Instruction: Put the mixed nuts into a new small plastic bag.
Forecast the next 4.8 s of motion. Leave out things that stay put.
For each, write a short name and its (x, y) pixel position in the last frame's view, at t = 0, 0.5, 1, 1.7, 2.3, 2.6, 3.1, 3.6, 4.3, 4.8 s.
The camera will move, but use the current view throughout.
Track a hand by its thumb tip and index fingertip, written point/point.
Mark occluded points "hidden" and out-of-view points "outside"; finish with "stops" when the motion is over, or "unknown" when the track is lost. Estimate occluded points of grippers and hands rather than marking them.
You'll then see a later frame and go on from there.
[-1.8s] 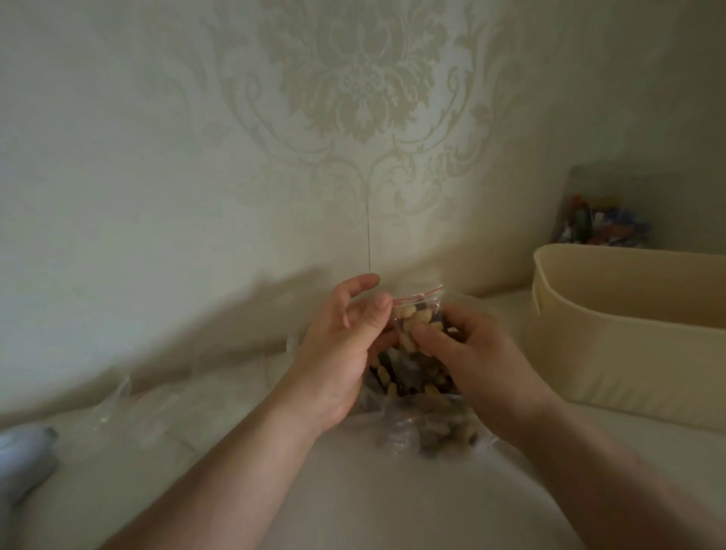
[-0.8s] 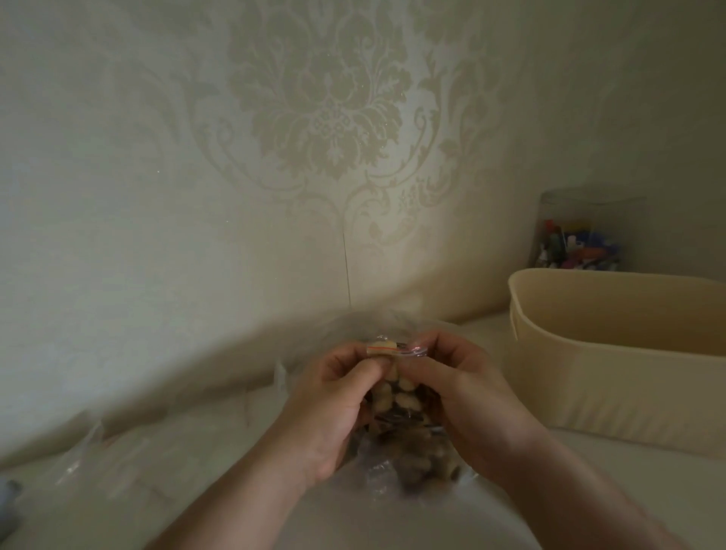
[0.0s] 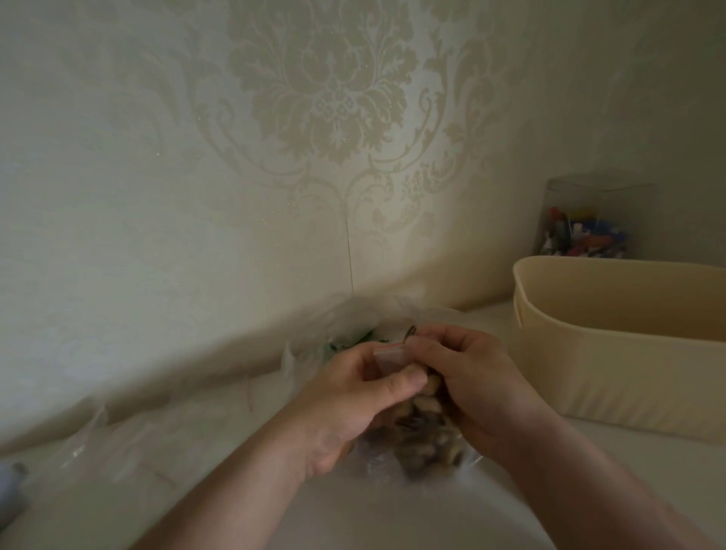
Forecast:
small zip bag filled with nuts: (408, 383) (391, 339) (396, 345) (385, 342) (397, 362) (404, 365) (399, 366) (401, 362) stops
left hand: (422, 378)/(423, 362) (395, 359)/(399, 337) (416, 395)/(410, 338) (398, 350)/(408, 333) (395, 336)/(412, 319) (397, 337)/(420, 330) (387, 335)/(397, 336) (370, 330)/(381, 328) (358, 333)/(376, 339) (374, 331)/(381, 330)
right hand: (400, 345)/(398, 345) (412, 330)/(400, 323) (408, 345)/(401, 334) (407, 349)/(391, 335) (404, 337)/(396, 335) (408, 340)/(405, 337) (416, 327)/(408, 335) (422, 329)/(412, 337) (414, 331)/(418, 337) (422, 325)/(418, 333)

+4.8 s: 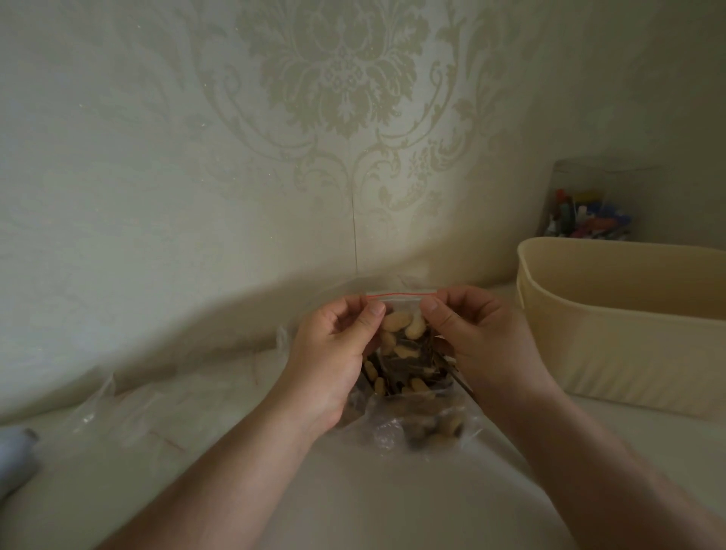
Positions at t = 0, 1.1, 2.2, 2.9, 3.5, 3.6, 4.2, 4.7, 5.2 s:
small zip bag filled with nuts: (403, 336) (397, 342) (404, 349) (405, 348) (397, 340) (398, 341) (394, 304) (391, 320) (407, 331)
left hand: (379, 307)/(386, 307) (383, 304)/(390, 309) (394, 317)/(405, 316) (399, 314)/(410, 314) (383, 304)/(389, 304) (386, 306)/(392, 303) (382, 303)/(394, 293) (385, 301)/(401, 301) (391, 308)/(399, 306)
right hand: (427, 302)/(423, 310) (412, 313)/(410, 314) (408, 318)/(404, 319) (413, 314)/(411, 319) (419, 312)/(422, 324) (418, 307)/(415, 302) (421, 323)/(416, 308) (408, 324)/(396, 307) (418, 308)/(401, 307)

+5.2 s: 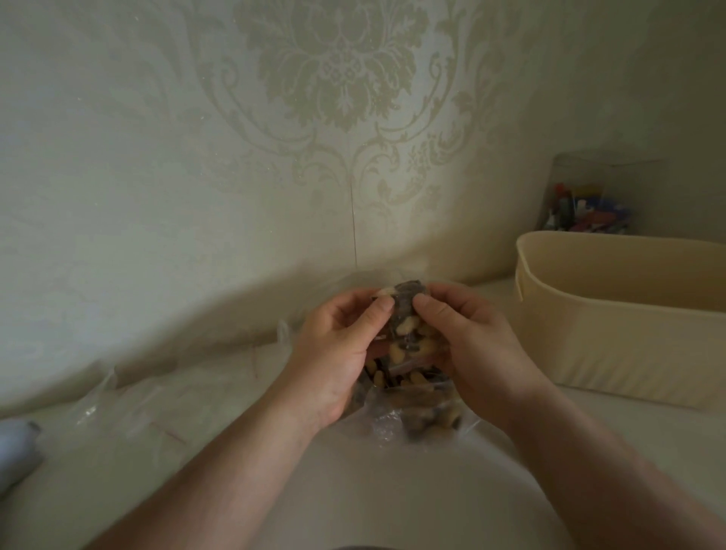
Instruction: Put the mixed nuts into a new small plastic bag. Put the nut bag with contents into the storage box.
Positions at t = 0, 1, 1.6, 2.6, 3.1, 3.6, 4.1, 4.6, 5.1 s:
small zip bag filled with nuts: (406, 324) (408, 329) (499, 241) (622, 297) (562, 332) (571, 329) (561, 333) hidden hidden
cream plastic storage box: (632, 318) (632, 318) (632, 318) (661, 334) (696, 346) (700, 341) (702, 340) (644, 318) (620, 318)
left hand: (390, 301)/(398, 300) (383, 287)/(402, 304) (484, 231)/(490, 243) (555, 279)/(567, 245) (569, 291)/(567, 255) (564, 292)/(577, 258) (563, 292)/(563, 255) (528, 261)/(525, 239) (211, 447)/(252, 439)
right hand: (417, 301)/(400, 300) (434, 280)/(411, 314) (517, 223)/(500, 225) (637, 266)/(614, 264) (574, 322)/(554, 298) (565, 324)/(537, 300) (565, 324)/(532, 303) (607, 293)/(632, 336) (320, 418)/(314, 409)

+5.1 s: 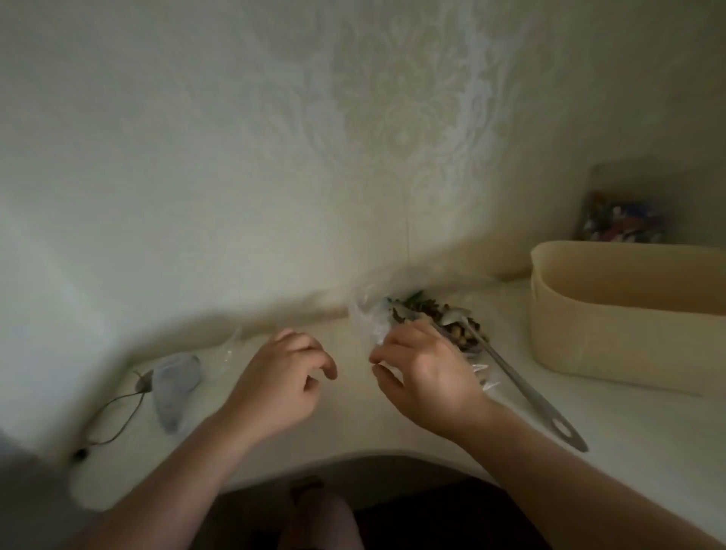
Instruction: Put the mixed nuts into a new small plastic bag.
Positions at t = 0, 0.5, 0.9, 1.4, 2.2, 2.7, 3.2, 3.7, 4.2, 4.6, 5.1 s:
empty small clear zip bag: hidden hidden (382, 264) (449, 288) (442, 298) (437, 297) (412, 298) (397, 303) (407, 290) (396, 281) (389, 287)
long metal spoon: (516, 378) (516, 378) (516, 378) (516, 378) (516, 378) (516, 378) (517, 381) (475, 343) (481, 316) (463, 301) (501, 278)
left hand: (306, 380)/(333, 378) (322, 328)/(321, 330) (369, 262)/(372, 257) (443, 305)/(442, 288) (442, 308)/(451, 297) (430, 326)/(442, 276) (417, 311)/(419, 282) (393, 313)/(388, 294) (387, 297)/(415, 263) (369, 274)/(402, 254) (378, 288)/(384, 273)
right hand: (380, 366)/(375, 361) (355, 365)/(353, 352) (400, 267)/(394, 277) (453, 296)/(451, 294) (439, 303)/(434, 298) (454, 305)/(451, 300) (473, 310)/(455, 316) (475, 319)/(458, 319) (454, 309)/(438, 293) (489, 329)/(456, 299) (521, 262)/(471, 245)

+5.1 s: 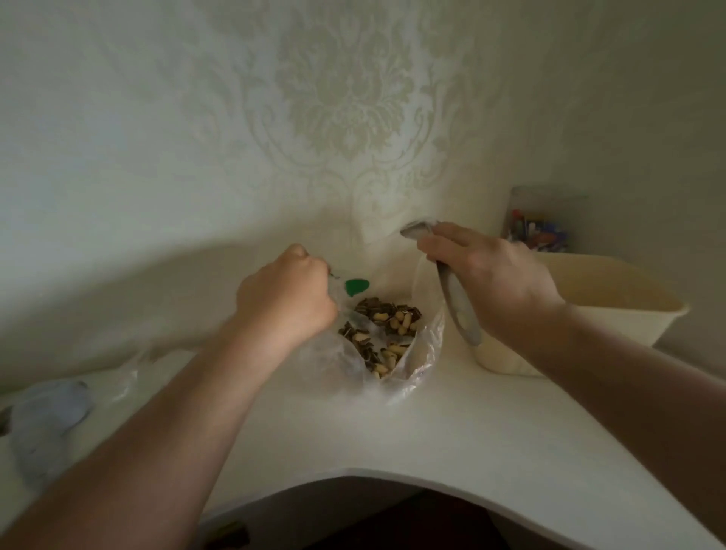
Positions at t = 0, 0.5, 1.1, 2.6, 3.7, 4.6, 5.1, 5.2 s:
empty small clear zip bag: (335, 290) (395, 300) (397, 277) (385, 256) (351, 342) (374, 347) (363, 304) (359, 307)
long metal spoon: (447, 278) (437, 353) (493, 388) (453, 308) (434, 289) (466, 314) (422, 301) (427, 308)
large clear bag of mixed nuts: (378, 332) (373, 344) (386, 343) (394, 342) (387, 347) (398, 354) (394, 355) (392, 356)
left hand: (324, 290)/(329, 276) (374, 309)/(394, 278) (395, 286)/(396, 292) (376, 272)/(378, 247) (347, 364)/(360, 329) (385, 387)/(406, 324) (355, 313)/(374, 283) (352, 319)/(372, 283)
right hand: (466, 260)/(419, 245) (425, 354)/(411, 336) (462, 338)/(443, 321) (447, 304)/(431, 308) (434, 298)/(442, 317) (455, 316)/(455, 329) (415, 294)/(410, 308) (422, 300)/(413, 309)

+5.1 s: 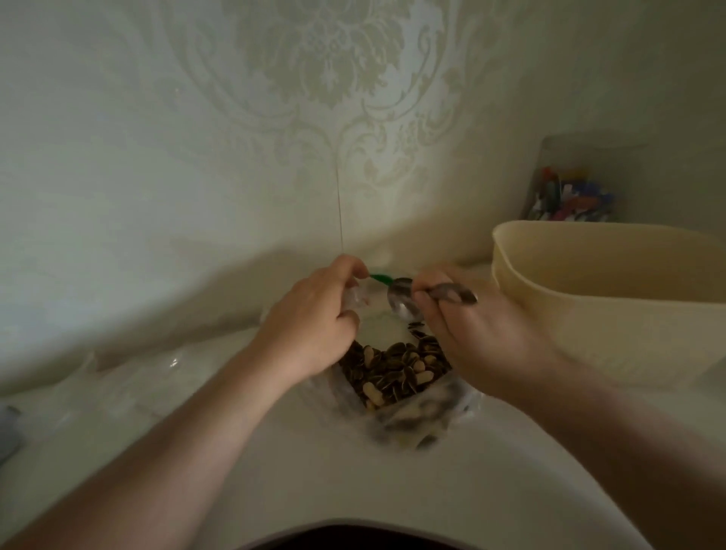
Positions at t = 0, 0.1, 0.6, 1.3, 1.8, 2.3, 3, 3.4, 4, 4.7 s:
empty small clear zip bag: (356, 297) (352, 299) (356, 378) (373, 316) (461, 239) (364, 317) (355, 365) (344, 354) (334, 339) (358, 325)
long metal spoon: (430, 294) (436, 301) (495, 274) (486, 283) (478, 341) (490, 275) (470, 286) (434, 296) (501, 281) (476, 221)
left hand: (347, 308)/(369, 270) (343, 314)/(367, 268) (365, 382)/(357, 382) (363, 318)/(387, 321) (461, 278)/(475, 281) (354, 328)/(379, 315) (388, 417)/(383, 335) (388, 377)/(363, 346) (369, 382)/(361, 304) (396, 361)/(363, 289)
right hand: (420, 288)/(414, 305) (430, 294)/(419, 304) (464, 290)/(459, 324) (471, 279)/(457, 300) (430, 329)/(418, 338) (468, 285)/(473, 316) (455, 295)/(477, 336) (414, 312)/(420, 349) (471, 289)/(449, 322) (433, 243)/(423, 288)

